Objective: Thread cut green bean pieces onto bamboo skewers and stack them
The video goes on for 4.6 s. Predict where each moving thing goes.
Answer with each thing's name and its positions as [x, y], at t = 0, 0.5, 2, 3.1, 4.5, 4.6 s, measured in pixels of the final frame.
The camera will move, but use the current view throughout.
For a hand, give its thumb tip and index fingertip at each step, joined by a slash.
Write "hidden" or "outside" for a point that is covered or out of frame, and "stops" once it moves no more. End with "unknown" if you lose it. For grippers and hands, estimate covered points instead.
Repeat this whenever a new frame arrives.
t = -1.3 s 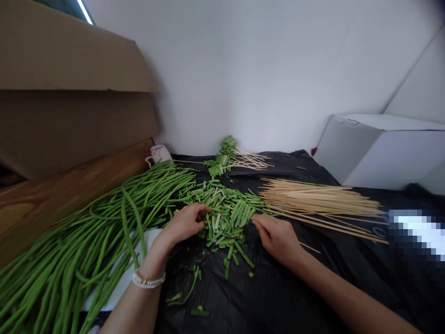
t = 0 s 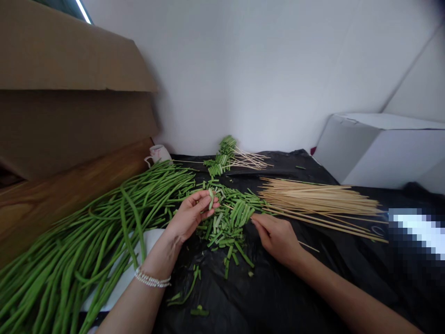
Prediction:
pale green bean piece: [211, 199] [220, 202] [229, 211] [232, 208] [230, 212] [230, 212]
cut green bean piece: hidden hidden hidden [218, 203] [227, 211] [227, 211]
left hand: [213, 199]/[214, 196] [222, 208]/[220, 199] [228, 211]/[226, 198] [220, 209]/[218, 202] [227, 214]/[225, 210] [227, 214]/[226, 211]

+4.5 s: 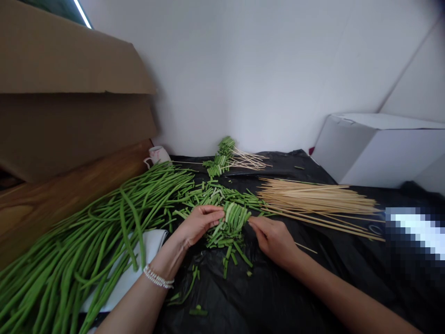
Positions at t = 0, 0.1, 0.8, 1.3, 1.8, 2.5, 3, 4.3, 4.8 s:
bamboo skewer with green bean pieces: [239, 217] [239, 217] [244, 209] [240, 214] [239, 214] [238, 216] [236, 215] [370, 159] [275, 151]
pale green bean piece: [229, 212] [229, 212] [235, 204] [230, 209] [230, 209] [230, 211] [229, 209] hidden hidden
cut green bean piece: hidden hidden [220, 224] [220, 203] [221, 204] [224, 207] [222, 206] hidden hidden
left hand: [226, 214]/[225, 211] [226, 215]/[225, 212] [220, 226]/[217, 226] [219, 207]/[220, 204] [221, 209]/[220, 205] [224, 213]/[222, 209] [227, 213]/[226, 214] [244, 251]/[243, 242] [244, 251]/[243, 241]
right hand: [253, 226]/[246, 227] [254, 226]/[246, 227] [257, 219]/[250, 217] [254, 224]/[246, 222] [254, 223]/[247, 222] [254, 225]/[246, 228] [252, 223]/[243, 221] [339, 181]/[342, 185] [293, 166]/[290, 170]

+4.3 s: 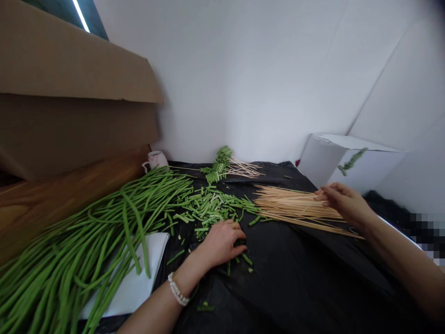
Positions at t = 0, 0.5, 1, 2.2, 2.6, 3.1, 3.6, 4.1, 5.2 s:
bamboo skewer with green bean pieces: [343, 169] [274, 161] [229, 156] [233, 157] [233, 157] [233, 157] [233, 157] [233, 157] hidden
bamboo skewer: hidden hidden hidden hidden hidden [299, 196] [253, 193] [253, 209] [250, 214]
left hand: [246, 249]/[244, 241] [246, 249]/[244, 240] [246, 250]/[245, 239] [247, 244]/[246, 237] [247, 244]/[246, 238] [248, 245]/[246, 238] [234, 221]/[237, 224] [213, 211]/[216, 211] [224, 210]/[222, 206]
right hand: [322, 188]/[324, 191] [286, 175]/[283, 178] [236, 171]/[235, 168] [295, 196]/[292, 197] [294, 195]/[291, 196] [294, 197]/[292, 198] [258, 198]/[250, 193] [256, 211]/[250, 208] [252, 216]/[245, 211]

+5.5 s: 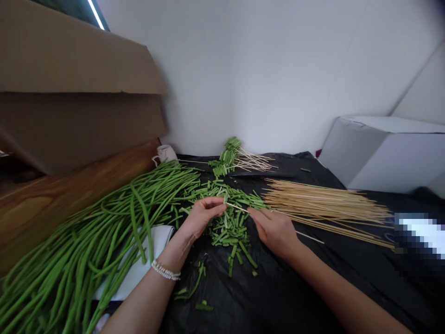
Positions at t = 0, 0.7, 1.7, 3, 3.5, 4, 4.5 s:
cut green bean piece: [225, 201] [228, 204] [246, 212] [245, 213] [245, 214] [244, 216] hidden
cut green bean piece: hidden hidden [207, 226] [224, 201] [226, 203] [228, 206] [240, 218]
left hand: [228, 208]/[225, 202] [228, 207]/[227, 204] [206, 227]/[205, 225] [223, 206]/[224, 200] [226, 209]/[224, 205] [228, 211]/[227, 208] [241, 222]/[240, 220]
right hand: [256, 217]/[248, 211] [255, 218]/[248, 213] [256, 217]/[248, 216] [253, 218]/[249, 217] [253, 219]/[247, 218] [253, 221]/[246, 220] [249, 224]/[242, 224]

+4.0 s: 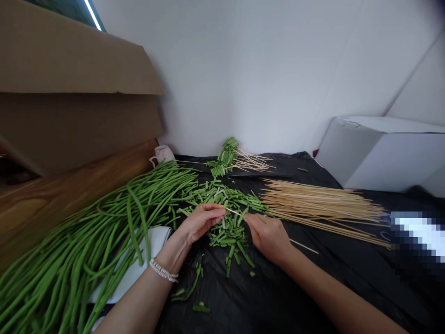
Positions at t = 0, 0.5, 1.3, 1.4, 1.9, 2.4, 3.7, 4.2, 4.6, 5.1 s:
bamboo skewer: [248, 218] [245, 222] [250, 213] [249, 213] [252, 210] [253, 210] [250, 215] stops
cut green bean piece: [225, 206] [237, 218] hidden hidden hidden hidden hidden hidden hidden hidden
cut green bean piece: hidden hidden hidden hidden hidden [222, 214] [223, 200] [222, 200] [222, 202] [224, 204]
left hand: [226, 211]/[224, 208] [238, 223]/[238, 220] [223, 214]/[219, 196] [224, 216]/[222, 200] [224, 211]/[227, 213] [224, 218]/[226, 215] [223, 204]/[224, 200] [222, 203]/[221, 200] [223, 205]/[222, 202] [224, 207]/[222, 204]
right hand: [250, 221]/[244, 220] [246, 224]/[240, 224] [253, 216]/[247, 215] [253, 216]/[247, 216] [255, 213]/[249, 212] [255, 213]/[250, 212] [252, 217]/[246, 216] [252, 217]/[246, 217] [252, 219]/[245, 220] [252, 221]/[245, 221]

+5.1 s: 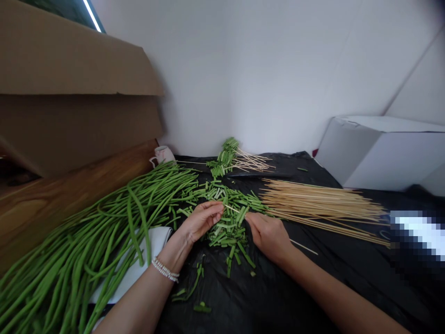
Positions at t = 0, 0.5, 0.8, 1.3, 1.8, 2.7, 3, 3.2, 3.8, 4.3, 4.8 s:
cut green bean piece: [224, 204] [234, 213] hidden hidden hidden hidden hidden hidden hidden hidden hidden
cut green bean piece: hidden hidden hidden [222, 217] [218, 198] [221, 201] [223, 202] [223, 202] [233, 215] hidden hidden
left hand: [224, 207]/[222, 204] [232, 212]/[234, 211] [221, 214]/[221, 212] [221, 220]/[225, 220] [219, 202]/[218, 199] [222, 205]/[220, 201] [223, 207]/[221, 203] [224, 207]/[222, 203] [233, 216]/[232, 216] [213, 199]/[214, 200] [214, 213]/[217, 211]

